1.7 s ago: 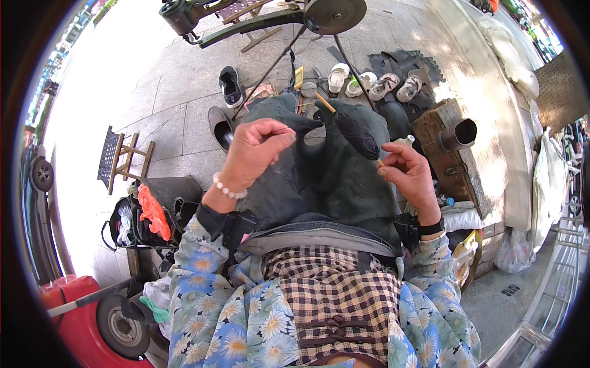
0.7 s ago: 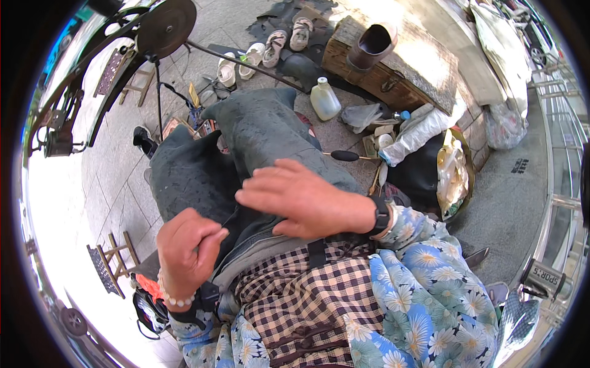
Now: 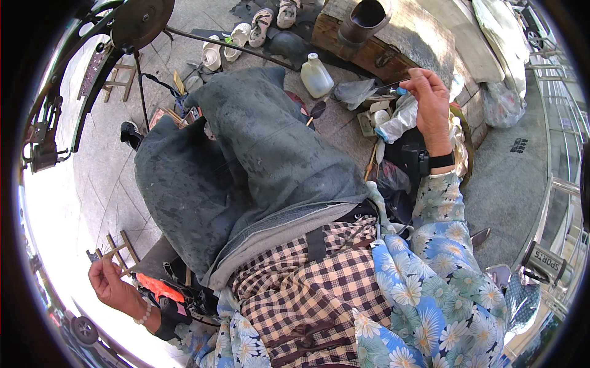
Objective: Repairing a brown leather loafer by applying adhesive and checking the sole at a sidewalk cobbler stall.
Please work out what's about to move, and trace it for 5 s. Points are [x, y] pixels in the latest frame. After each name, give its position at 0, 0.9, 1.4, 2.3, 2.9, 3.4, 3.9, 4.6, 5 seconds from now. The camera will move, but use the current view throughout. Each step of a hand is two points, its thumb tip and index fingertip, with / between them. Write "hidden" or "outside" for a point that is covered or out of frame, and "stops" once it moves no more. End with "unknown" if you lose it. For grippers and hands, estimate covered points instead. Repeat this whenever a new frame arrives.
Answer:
left hand: [103, 259]/[102, 261] [123, 250]/[122, 249] [153, 233]/[153, 230] [169, 236]/[170, 232] [186, 224]/[187, 226] [156, 203]/[172, 196] [238, 193]/[206, 146] [217, 211]/[197, 171] [208, 209]/[215, 190]

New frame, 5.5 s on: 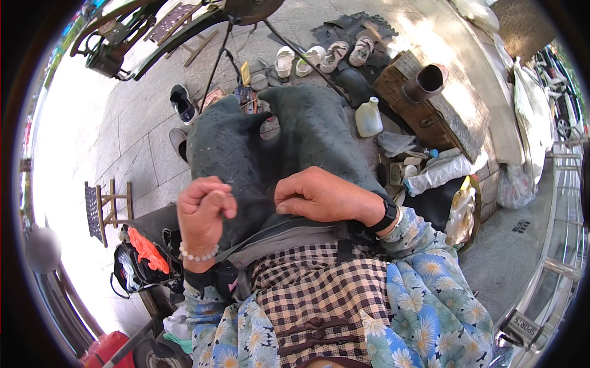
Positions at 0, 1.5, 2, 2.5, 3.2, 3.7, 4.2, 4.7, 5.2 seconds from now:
small plastic jug of yellowish liquid: [369, 118] [365, 120] [366, 113] [371, 90] [372, 94] stops
left hand: [218, 194]/[225, 194] [178, 180]/[181, 193] [177, 181]/[181, 195] [175, 180]/[181, 197] [175, 183]/[180, 198] [175, 181]/[181, 197] [176, 180]/[183, 194] [244, 199]/[236, 206] [239, 208]/[239, 208]
right hand: [285, 208]/[288, 204] [372, 129]/[378, 122] [371, 121]/[373, 125] [374, 101]/[377, 104] [375, 107]/[379, 109] [355, 161]/[354, 152] [384, 221]/[379, 218] [341, 194]/[323, 185] [303, 235]/[296, 237]

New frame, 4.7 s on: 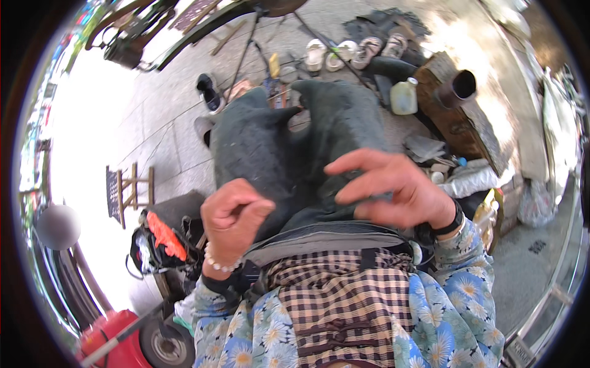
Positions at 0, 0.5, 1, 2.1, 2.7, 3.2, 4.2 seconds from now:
left hand: [267, 201]/[259, 208] [262, 210]/[261, 209] [240, 263]/[232, 254] [287, 175]/[285, 170] [315, 207]/[313, 195] [323, 182]/[328, 150] [266, 292]/[258, 271]
right hand: [367, 203]/[349, 194] [324, 242]/[317, 242] [397, 237]/[395, 231] [374, 178]/[356, 150] [370, 195]/[356, 185] [349, 241]/[327, 224] [402, 259]/[396, 237]

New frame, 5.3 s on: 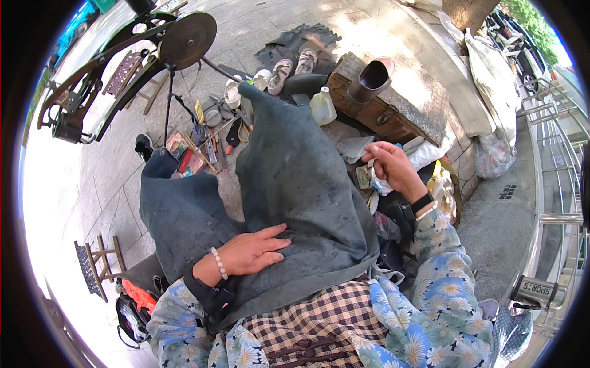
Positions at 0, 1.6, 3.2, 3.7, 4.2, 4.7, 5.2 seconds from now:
brown perforated leather loafer: [371, 81] [196, 185] [228, 179] [218, 183] [207, 190] [203, 195] [202, 192]
dark insole: hidden [212, 208] hidden [258, 185] [284, 191] [344, 107] [350, 112]
left hand: [277, 260]/[286, 240] [172, 213]/[201, 184] [240, 212]/[197, 182] [232, 213]/[196, 181] [219, 216]/[194, 186] [211, 219]/[194, 193] [209, 222]/[193, 195]
right hand: [373, 151]/[365, 152] [241, 269]/[233, 256] [249, 196]/[243, 178] [266, 177]/[263, 174] [332, 188]/[322, 186] [397, 133]/[385, 131] [372, 126]/[363, 120]

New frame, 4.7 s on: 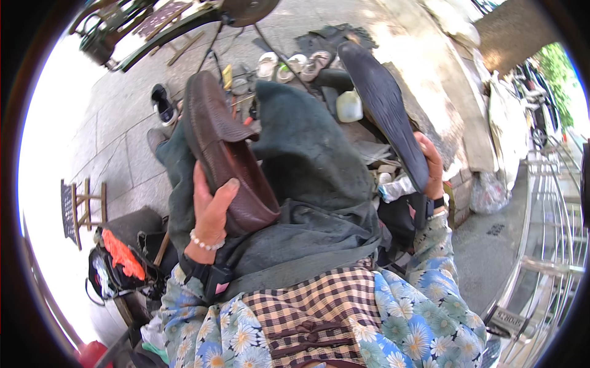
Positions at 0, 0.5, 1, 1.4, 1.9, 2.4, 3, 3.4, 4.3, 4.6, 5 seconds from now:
brown perforated leather loafer: [228, 155] [227, 152] [228, 152] [229, 151] [217, 153] [200, 151] [226, 140] [219, 145] [213, 150] stops
dark insole: [383, 109] [380, 115] [348, 96] [324, 93] stops
right hand: [423, 144]/[412, 140] [397, 133]/[389, 125] [352, 120]/[358, 115] [333, 159]/[335, 156] [346, 112]/[341, 107] [250, 122]/[241, 121] [258, 125]/[243, 118] [262, 128]/[245, 118] [251, 143]/[242, 127] [250, 144]/[242, 129] [250, 143]/[243, 134]

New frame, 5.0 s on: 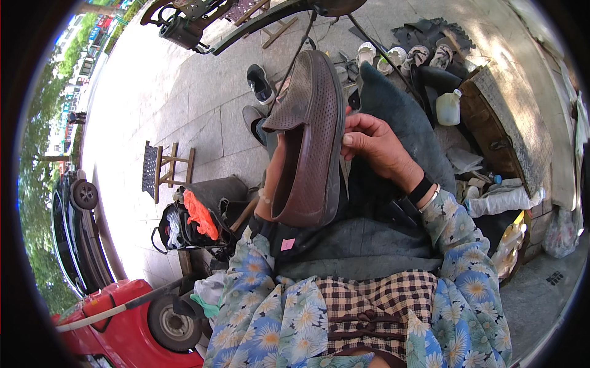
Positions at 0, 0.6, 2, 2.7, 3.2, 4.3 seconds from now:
brown perforated leather loafer: [310, 140] [309, 139] [333, 126] [337, 117] [327, 129] [352, 143]
left hand: [281, 126]/[318, 125] [279, 129]/[319, 128] [302, 127]/[332, 118] [321, 138]/[317, 110] [323, 150]/[321, 131] [343, 168]/[336, 129]
right hand: [346, 137]/[339, 127] [345, 136]/[339, 132] [371, 121]/[357, 115] [366, 122]/[350, 117] [350, 132]/[341, 117] [354, 133]/[346, 127]

